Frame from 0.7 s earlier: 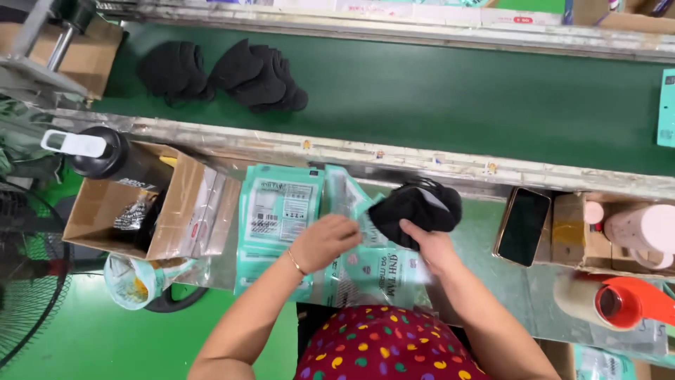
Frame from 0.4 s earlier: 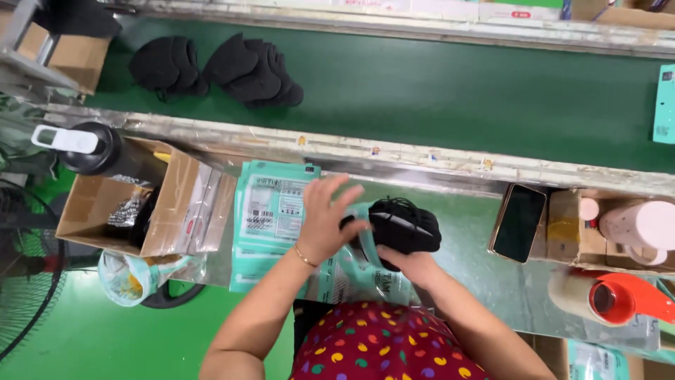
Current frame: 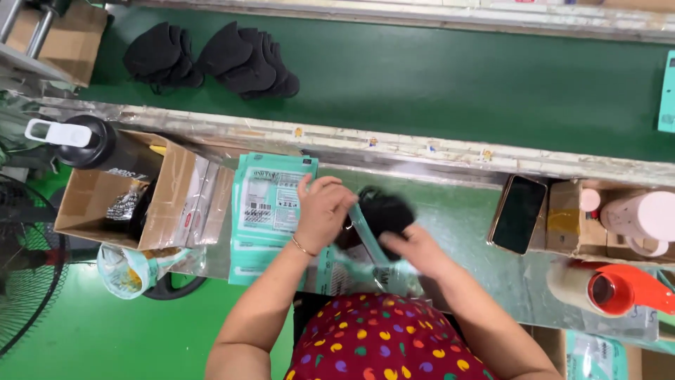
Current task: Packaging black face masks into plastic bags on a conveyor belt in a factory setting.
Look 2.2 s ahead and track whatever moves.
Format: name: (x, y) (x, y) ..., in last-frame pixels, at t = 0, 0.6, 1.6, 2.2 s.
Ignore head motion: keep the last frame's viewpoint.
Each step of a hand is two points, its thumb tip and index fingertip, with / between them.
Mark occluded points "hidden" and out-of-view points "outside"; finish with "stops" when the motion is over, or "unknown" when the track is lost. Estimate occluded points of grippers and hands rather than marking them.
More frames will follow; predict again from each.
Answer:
stack of black face masks: (377, 223) (363, 261) (469, 149) (625, 88)
teal and clear plastic bag: (356, 251) (369, 265) (476, 153) (622, 81)
stack of black face masks: (247, 61) (247, 61) (247, 61) (388, 155)
left hand: (355, 201)/(356, 202) (382, 229)/(380, 224) (306, 127)/(282, 92) (358, 181)/(384, 154)
right hand: (388, 233)/(379, 227) (385, 238)/(384, 231) (472, 200)/(463, 199) (422, 207)/(434, 176)

